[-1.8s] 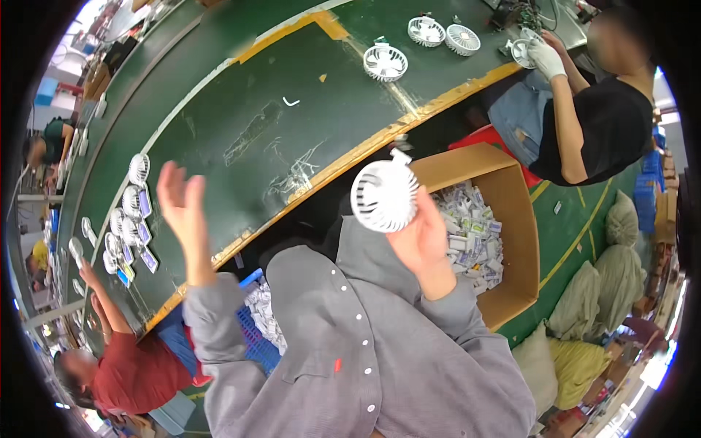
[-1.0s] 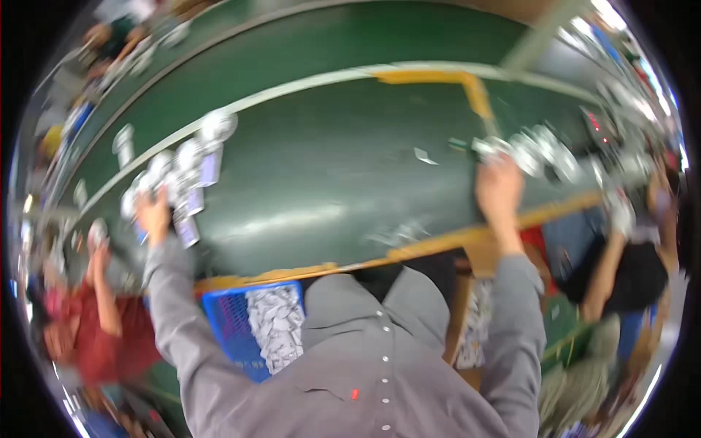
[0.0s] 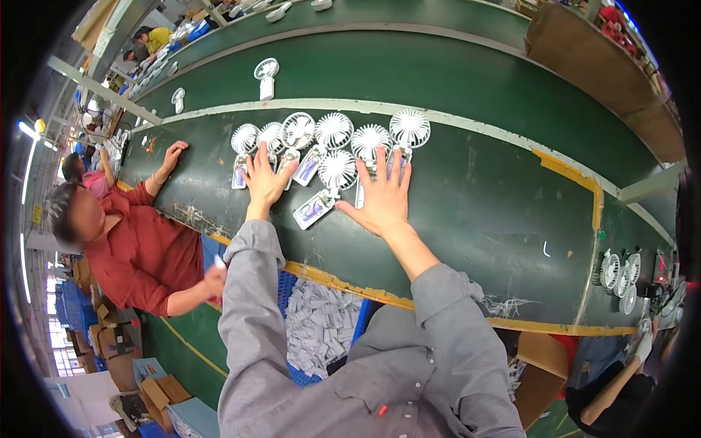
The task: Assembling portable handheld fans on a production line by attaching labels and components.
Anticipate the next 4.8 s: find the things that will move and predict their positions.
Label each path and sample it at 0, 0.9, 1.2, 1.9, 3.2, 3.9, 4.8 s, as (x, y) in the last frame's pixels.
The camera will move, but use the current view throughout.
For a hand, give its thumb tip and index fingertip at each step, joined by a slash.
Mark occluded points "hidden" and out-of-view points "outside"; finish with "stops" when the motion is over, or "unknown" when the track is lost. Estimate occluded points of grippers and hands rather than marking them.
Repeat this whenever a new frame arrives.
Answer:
white fan with purple battery: (409, 128) (411, 145) (458, 185) (525, 234) outside hidden (326, 421)
white fan with purple battery: (371, 142) (417, 173) (447, 169) stops
white fan with purple battery: (337, 169) (353, 200) (368, 191) (396, 176) stops
white fan with purple battery: (334, 130) (378, 138) (392, 131) stops
white fan with green battery: (297, 130) (344, 129) (347, 123) stops
white fan with blue battery: (272, 138) (309, 132) stops
white fan with purple battery: (245, 139) (275, 132) (278, 138) stops
white handle with purple battery: hidden hidden hidden hidden (430, 431) outside outside
left hand: (296, 166)/(262, 144) (348, 208)/(319, 154) (365, 233)/(370, 197) (465, 295)/(487, 262) (394, 419)/(411, 416) (406, 414)/(438, 409) (328, 432)/(322, 428)
right hand: (342, 204)/(361, 159) (387, 232)/(418, 197) (437, 240)/(449, 220) (504, 266)/(528, 254) (464, 433)/(435, 417) (444, 437)/(417, 423) (339, 436)/outside

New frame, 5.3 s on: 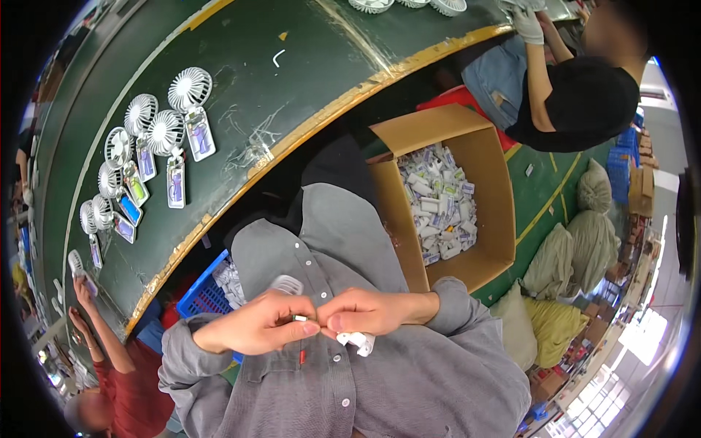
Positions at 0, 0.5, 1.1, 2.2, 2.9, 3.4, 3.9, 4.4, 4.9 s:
white fan with purple battery: (286, 287) (290, 253) (304, 167) (310, 6) stops
white fan with purple battery: (189, 89) (189, 89) (189, 89) (228, 156) (245, 222) (342, 217) (251, 243) (228, 213) (307, 203)
white handle with purple battery: hidden hidden hidden hidden (343, 231) (364, 250) (349, 268) (437, 220) hidden
left hand: (316, 329)/(310, 333) (283, 259)/(284, 267) (215, 143)/(201, 117) (242, 177)/(232, 132) (259, 222)/(274, 192) (328, 249)/(349, 220) (322, 261)/(332, 248) (241, 215)/(239, 200) (326, 260)/(325, 239)
right hand: (331, 330)/(339, 339) (447, 207)/(452, 201) (354, 156)/(332, 152) (329, 103)/(339, 68) (339, 243)/(336, 230) (374, 225)/(338, 241) (341, 256)/(329, 264) (439, 214)/(443, 206) (353, 179)/(347, 161)

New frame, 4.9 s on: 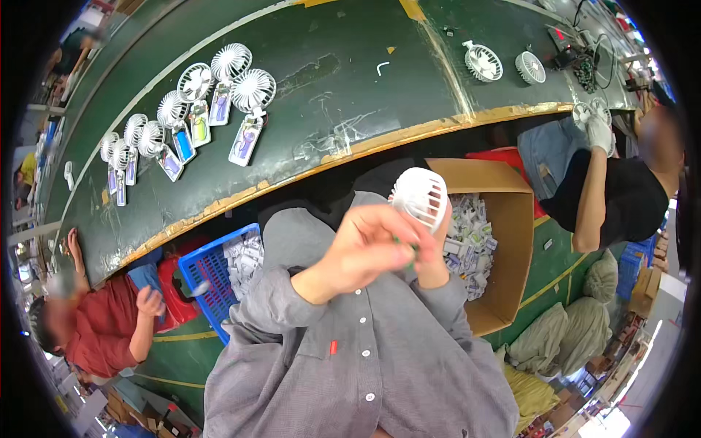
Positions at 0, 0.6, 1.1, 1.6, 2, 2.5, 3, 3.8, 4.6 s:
white fan with purple battery: (419, 198) (467, 140) (471, 61) stops
white fan with purple battery: (253, 91) (277, 113) (318, 135) (358, 176) (331, 181) (344, 202) (331, 207) (346, 183) hidden
white handle with purple battery: hidden hidden hidden hidden (401, 215) (416, 232) (444, 236) (388, 253) hidden
left hand: (399, 255)/(408, 236) (315, 164)/(306, 135) (337, 143)/(327, 115) (367, 180)/(365, 161) (353, 185)/(340, 162) (366, 209)/(354, 182) (357, 222)/(356, 179) (375, 223)/(387, 210) (356, 202)/(363, 188)
right hand: (418, 197)/(417, 180) (457, 148)/(443, 150) (463, 97)/(476, 90) (348, 199)/(368, 169) (412, 215)/(389, 212) (446, 215)/(415, 244) (473, 240)/(433, 252) (411, 241)/(381, 237) (472, 244)/(482, 237)

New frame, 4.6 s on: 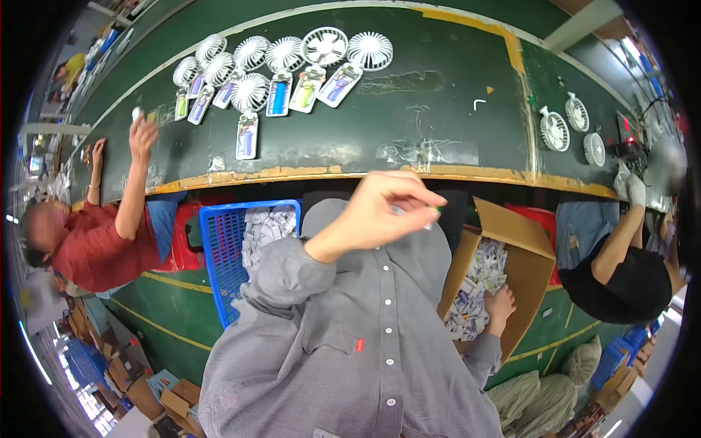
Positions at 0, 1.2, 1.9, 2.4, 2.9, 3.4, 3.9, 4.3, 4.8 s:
white fan with purple battery: hidden (513, 152) (576, 125) stops
white fan with purple battery: (369, 51) (398, 94) (425, 164) (432, 194) (438, 215) (443, 234) (447, 252) (461, 294) (441, 270)
white handle with purple battery: hidden hidden hidden (465, 257) (473, 269) (433, 287) (447, 308) (467, 310) hidden
left hand: (433, 217)/(444, 207) (394, 123)/(413, 99) (424, 189)/(437, 149) (416, 215)/(439, 187) (443, 261)/(472, 248) (430, 260)/(443, 255) (443, 284)/(450, 282) (452, 281)/(463, 279) (468, 245)/(479, 238)
right hand: (490, 286)/(500, 282) (522, 166)/(517, 163) (440, 200)/(456, 184) (458, 268)/(452, 251) (479, 243)/(447, 267) (436, 257)/(429, 270) (445, 288)/(438, 297) (475, 295)/(468, 301) (424, 265)/(445, 227)

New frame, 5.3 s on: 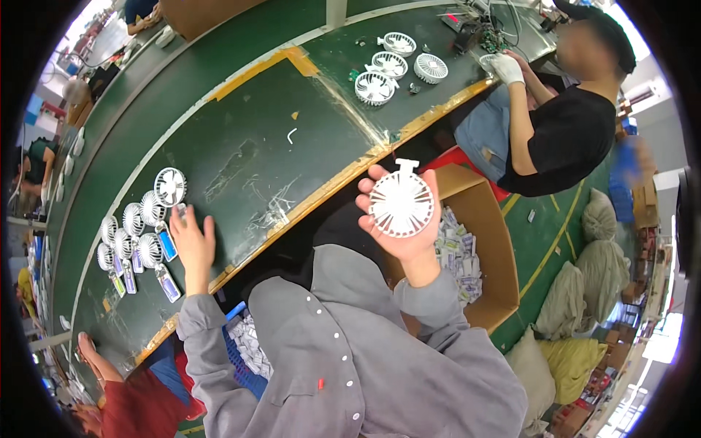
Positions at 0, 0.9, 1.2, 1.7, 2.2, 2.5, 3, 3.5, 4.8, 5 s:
white fan with purple battery: (401, 204) (348, 140) (350, 99) (321, 110) stops
white fan with green battery: (170, 186) (216, 197) (212, 207) (266, 241) (277, 263) (279, 272) (293, 248) (311, 299) (244, 280) (291, 255)
white handle with green battery: hidden hidden hidden (328, 230) (344, 247) (353, 260) (362, 278) (367, 292) hidden hidden
left hand: (207, 218)/(188, 205) (238, 206)/(212, 184) (243, 219)/(212, 192) (295, 257)/(269, 220) (307, 281)/(282, 238) (302, 289)/(281, 247) (314, 282)/(296, 241) (330, 296)/(336, 280) (271, 243)/(273, 229) (288, 232)/(290, 212)
right hand: (430, 171)/(374, 169) (344, 135)/(357, 118) (338, 113)/(354, 82) (323, 239)/(315, 225) (358, 212)/(337, 233) (347, 224)/(343, 253) (351, 245)/(353, 271) (351, 266)/(345, 285) (374, 265)/(392, 227) (327, 248)/(328, 219)

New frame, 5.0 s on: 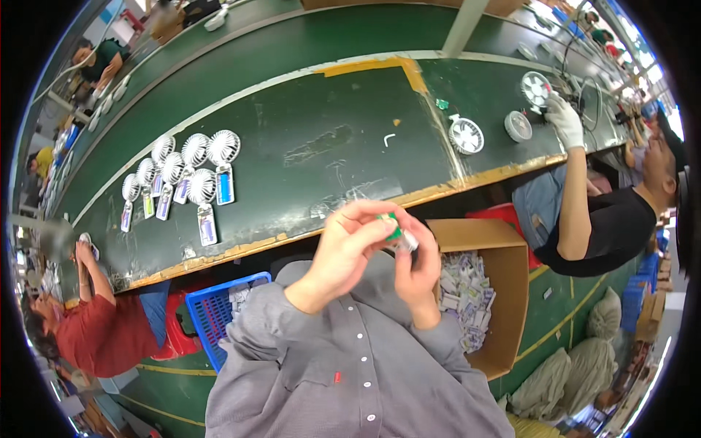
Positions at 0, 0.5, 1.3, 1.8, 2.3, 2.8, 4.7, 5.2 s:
white fan with green battery: (403, 240) (466, 207) (446, 148) (472, 116) stops
white fan with blue battery: (223, 147) (223, 147) (294, 175) (298, 203) (340, 233) (364, 261) hidden (379, 262)
white handle with blue battery: hidden hidden hidden hidden (389, 291) (413, 288) (420, 318) hidden
left hand: (386, 220)/(393, 204) (266, 197)/(251, 177) (311, 190)/(307, 157) (328, 218)/(313, 179) (353, 251)/(348, 217) (375, 272)/(385, 236) (321, 295)/(322, 279) (378, 243)/(367, 247)
right hand: (398, 250)/(412, 224) (465, 200)/(429, 190) (461, 154)/(456, 156) (418, 161)/(422, 136) (387, 297)/(385, 283) (411, 256)/(401, 276) (412, 302)/(409, 298) (426, 272)/(444, 250)

